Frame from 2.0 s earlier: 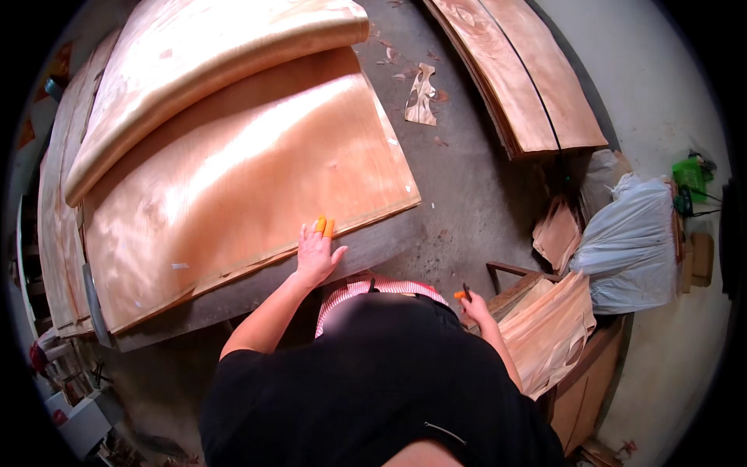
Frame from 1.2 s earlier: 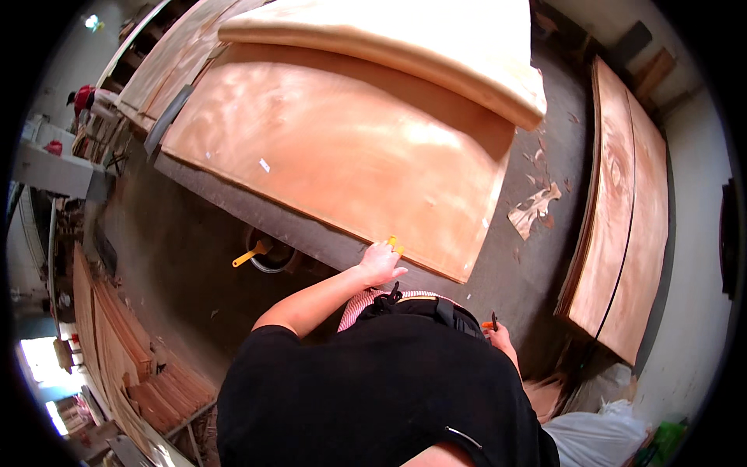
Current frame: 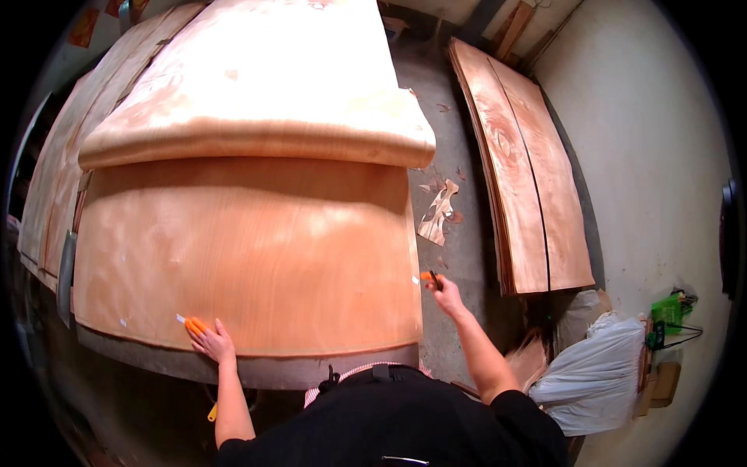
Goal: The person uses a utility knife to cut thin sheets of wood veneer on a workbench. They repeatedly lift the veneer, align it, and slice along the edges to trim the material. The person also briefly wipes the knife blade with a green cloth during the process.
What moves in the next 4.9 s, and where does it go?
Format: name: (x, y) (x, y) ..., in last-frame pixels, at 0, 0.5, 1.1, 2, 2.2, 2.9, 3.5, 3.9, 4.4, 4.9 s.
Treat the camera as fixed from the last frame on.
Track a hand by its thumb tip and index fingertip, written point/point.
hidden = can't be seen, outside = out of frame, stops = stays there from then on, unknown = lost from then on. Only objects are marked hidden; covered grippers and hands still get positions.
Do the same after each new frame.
black utility knife: (435, 280) (402, 146) (423, 199) (460, 225) (460, 237) (468, 305) (438, 338) (445, 321) (477, 167) outside
large thin wood veneer sheet: (263, 99) (263, 99) (282, 122) (249, 133) (244, 147) (234, 193) (275, 258) (239, 258) stops
left hand: (215, 320)/(191, 319) (211, 321)/(188, 324) (211, 323)/(189, 327) (216, 314)/(192, 320) (217, 313)/(193, 320) (226, 310)/(204, 313) (344, 351)/(328, 324) (340, 354)/(321, 324) stops
right hand: (430, 284)/(428, 275) (398, 155)/(411, 139) (425, 197)/(422, 179) (458, 206)/(455, 197) (463, 217)/(458, 207) (472, 287)/(464, 284) (427, 326)/(417, 324) (437, 312)/(428, 309) (465, 144)/(452, 143) outside

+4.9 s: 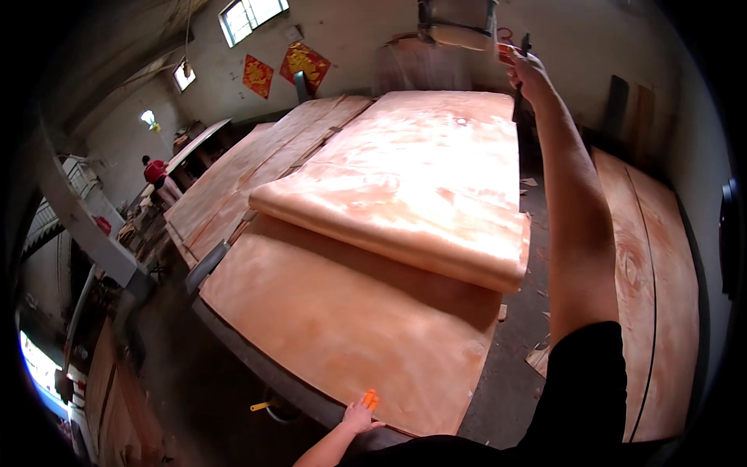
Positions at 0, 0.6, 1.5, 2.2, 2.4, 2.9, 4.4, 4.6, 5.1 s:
black utility knife: (522, 72) (516, 81) (461, 401) (497, 384) (494, 397) (459, 426) (416, 414) (444, 403) (465, 427)
white tape strip: (495, 41) (495, 57) (466, 368) (475, 354) (469, 362) (435, 431) (430, 441) (433, 431) (449, 438)
left hand: (384, 423)/(376, 398) (380, 429)/(374, 402) (488, 344)/(490, 346) (481, 356)/(490, 359) (471, 361)/(483, 352) (428, 421)/(434, 418) (401, 441)/(394, 413) stops
right hand: (507, 45)/(501, 48) (497, 66)/(492, 69) (448, 403)/(450, 405) (489, 368)/(490, 362) (489, 381)/(487, 375) (444, 429)/(444, 422) (412, 419)/(415, 422) (438, 411)/(440, 413) (453, 435)/(453, 437)

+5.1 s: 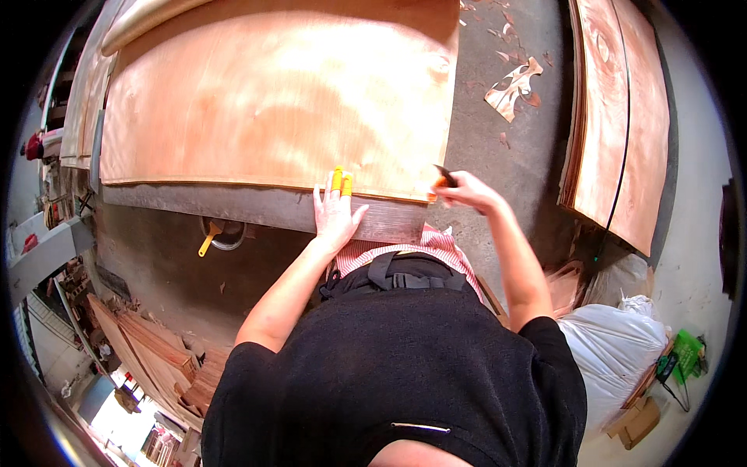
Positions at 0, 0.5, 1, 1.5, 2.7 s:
black utility knife: (449, 179) (427, 183) (399, 123) (389, 128) (411, 235)
white tape strip: (432, 196) (410, 186) (381, 138) (375, 133) (384, 225)
left hand: (366, 209)/(347, 174) (406, 222)/(400, 181) (378, 186)/(368, 156) (374, 161)/(356, 128) (329, 202)/(318, 176)
right hand: (437, 192)/(437, 194) (421, 191)/(425, 193) (386, 139)/(387, 146) (383, 133)/(387, 132) (389, 233)/(389, 237)

